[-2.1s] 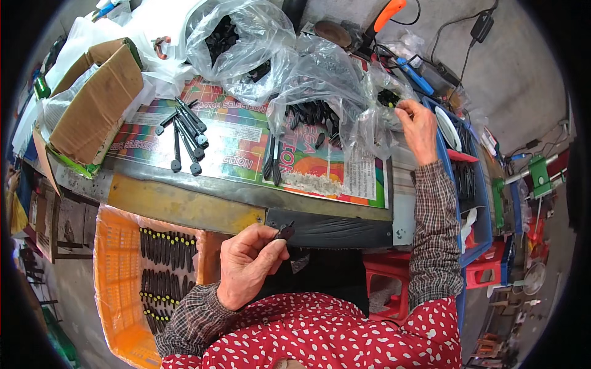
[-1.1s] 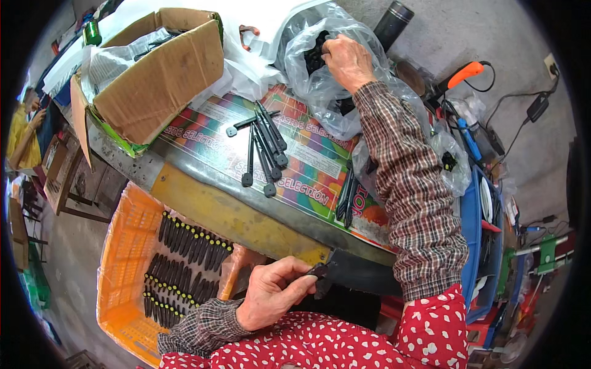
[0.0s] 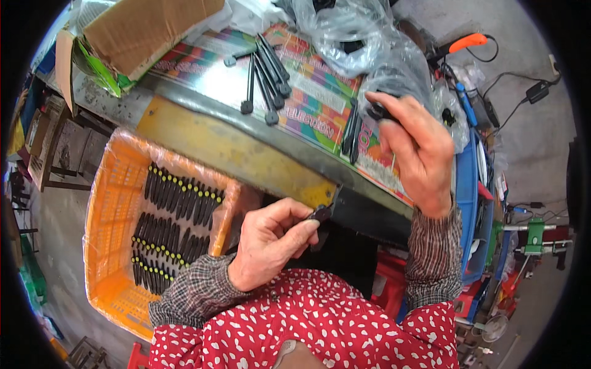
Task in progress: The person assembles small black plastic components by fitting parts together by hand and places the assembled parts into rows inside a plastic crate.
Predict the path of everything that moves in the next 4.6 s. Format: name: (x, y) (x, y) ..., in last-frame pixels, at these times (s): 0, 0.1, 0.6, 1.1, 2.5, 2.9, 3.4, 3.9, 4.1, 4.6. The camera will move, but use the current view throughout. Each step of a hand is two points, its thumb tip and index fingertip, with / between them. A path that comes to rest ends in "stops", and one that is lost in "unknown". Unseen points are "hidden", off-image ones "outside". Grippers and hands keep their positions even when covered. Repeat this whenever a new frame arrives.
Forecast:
long black plastic arm: (319, 214) (322, 218) (348, 246) (353, 262) (341, 271) (338, 270) (340, 266) (344, 254) (341, 246) (335, 236)
short black round-headed plastic arm: (379, 112) (390, 153) (376, 237) (371, 259) (355, 265) (350, 265) (351, 260) (357, 249) (354, 242) (346, 230)
left hand: (313, 225)/(314, 221) (317, 228)/(318, 226) (340, 255)/(342, 251) (352, 270)/(353, 267) (344, 275)/(344, 277) (341, 274)/(340, 279) (343, 268)/(341, 274) (345, 260)/(345, 259) (344, 254)/(344, 251) (338, 242)/(337, 241)
right hand: (383, 126)/(378, 99) (387, 169)/(387, 144) (380, 238)/(380, 222) (379, 257)/(374, 248) (359, 257)/(354, 255) (353, 258)/(348, 258) (354, 254)/(349, 253) (399, 226)/(403, 214) (414, 187)/(415, 180) (446, 155)/(446, 151)

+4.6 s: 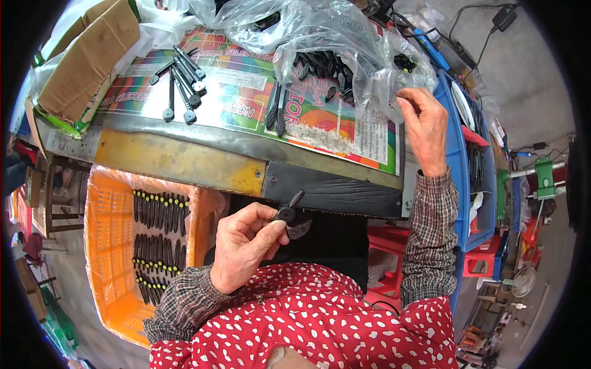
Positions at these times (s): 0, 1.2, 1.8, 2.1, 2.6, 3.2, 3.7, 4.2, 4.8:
long black plastic arm: (278, 218) (284, 218) (289, 228) (286, 227) (280, 225) (285, 225) (287, 226) stops
short black round-headed plastic arm: (289, 209) (296, 208) (302, 216) (298, 215) (293, 211) (297, 212) (300, 214) stops
small metal screw: hidden hidden (305, 228) (298, 229) (291, 223) hidden hidden hidden hidden
left hand: (281, 225)/(283, 223) (287, 224)/(289, 224) (292, 235)/(295, 232) (290, 236)/(293, 232) (282, 230)/(281, 220) (287, 233)/(287, 227) (289, 234)/(291, 233) stops
right hand: (401, 100)/(401, 96) (399, 115)/(399, 110) (311, 234)/(315, 227) (305, 235)/(309, 228) (297, 230)/(302, 225) (293, 227)/(294, 210) (295, 225)/(295, 219) (297, 222)/(296, 217) (296, 228)/(295, 221)

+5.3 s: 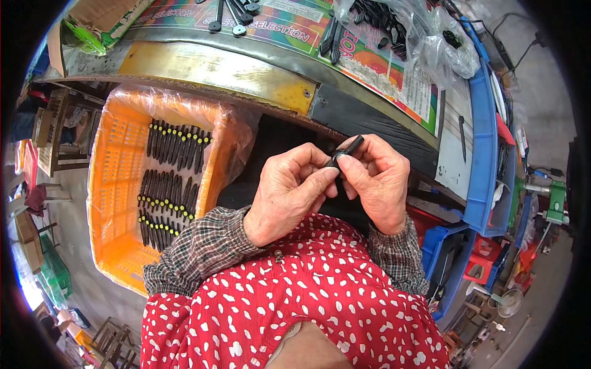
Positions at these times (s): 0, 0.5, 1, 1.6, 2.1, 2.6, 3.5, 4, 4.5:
long black plastic arm: (330, 163) (329, 167) (334, 174) hidden hidden hidden (332, 136) stops
short black round-headed plastic arm: (346, 151) (343, 158) (348, 166) (345, 169) (346, 170) (351, 160) (347, 127) stops
black knob with yellow center: hidden hidden hidden hidden hidden hidden hidden (446, 45) (458, 48)
left hand: (333, 171)/(334, 172) (331, 169)/(332, 176) (336, 179)/(336, 184) (336, 175)/(333, 190) (336, 177)/(335, 191) (329, 180)/(340, 154) (319, 146)/(332, 126) (319, 143)/(330, 124) (323, 148)/(329, 129)
right hand: (341, 158)/(342, 153) (351, 157)/(339, 150) (357, 158)/(351, 155) (350, 163)/(344, 158) (352, 162)/(348, 157) (357, 154)/(354, 152) (457, 43)/(458, 42) (455, 46)/(454, 48) (463, 53)/(464, 47)

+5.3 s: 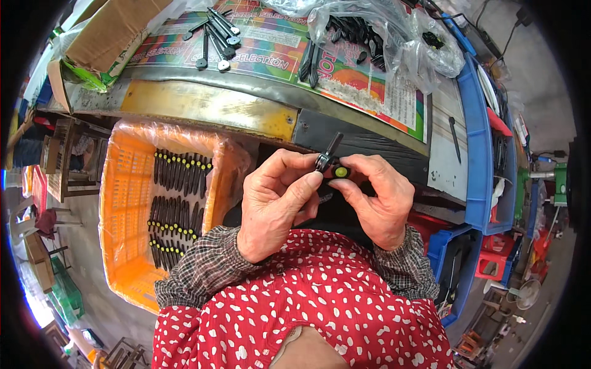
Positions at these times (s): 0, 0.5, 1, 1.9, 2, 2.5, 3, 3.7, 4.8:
left hand: (315, 177)/(316, 164) (312, 181)/(315, 169) (319, 185)/(324, 169) (321, 189)/(325, 170) (321, 189)/(325, 170) (320, 186)/(324, 167) stops
right hand: (339, 182)/(348, 160) (340, 186)/(350, 160) (334, 183)/(346, 160) (334, 181)/(344, 162) (333, 180)/(343, 163) (330, 173)/(339, 164) (330, 168)/(338, 165) (334, 165)/(345, 156) (327, 173)/(345, 160)

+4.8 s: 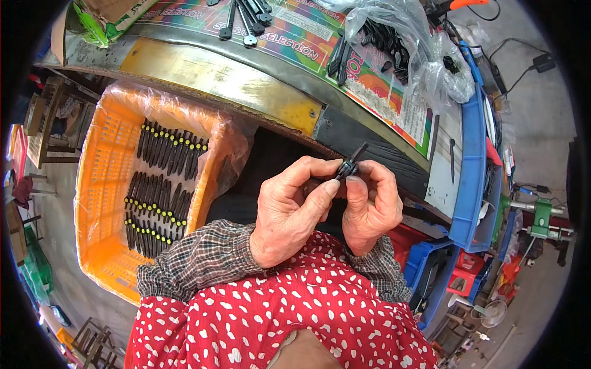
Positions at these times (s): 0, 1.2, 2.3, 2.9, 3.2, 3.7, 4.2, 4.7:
left hand: (334, 186)/(341, 170) (333, 185)/(340, 167) (335, 192)/(343, 172) (333, 193)/(340, 174) (333, 194)/(341, 173) (329, 191)/(338, 171) (328, 193)/(336, 173) (324, 192)/(332, 174)
right hand: (344, 176)/(361, 165) (341, 175)/(362, 163) (364, 175)/(390, 136) (363, 171)/(390, 133) (358, 177)/(390, 135) (350, 178)/(382, 138) (337, 174)/(349, 174) (328, 180)/(350, 170)

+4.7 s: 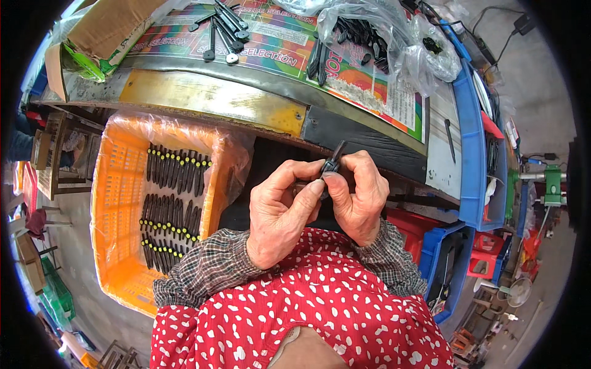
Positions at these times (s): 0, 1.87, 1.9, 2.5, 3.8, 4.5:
long black plastic arm: (323, 172) (320, 179) (318, 176) (277, 176) (141, 248) (141, 245)
short black round-headed plastic arm: (336, 154) (350, 151) (346, 150) (311, 142) (144, 236) (143, 234)
black knob with yellow center: (334, 167) hidden hidden hidden (145, 240) (143, 239)
left hand: (318, 187)/(323, 169) (318, 189)/(316, 173) (316, 189)/(314, 173) (279, 187)/(274, 173) (144, 246)/(141, 244) (141, 246)/(140, 243)
right hand: (319, 175)/(340, 163) (346, 162)/(344, 169) (345, 161)/(342, 170) (312, 159)/(311, 155) (274, 170)/(284, 172) (269, 174)/(282, 177)

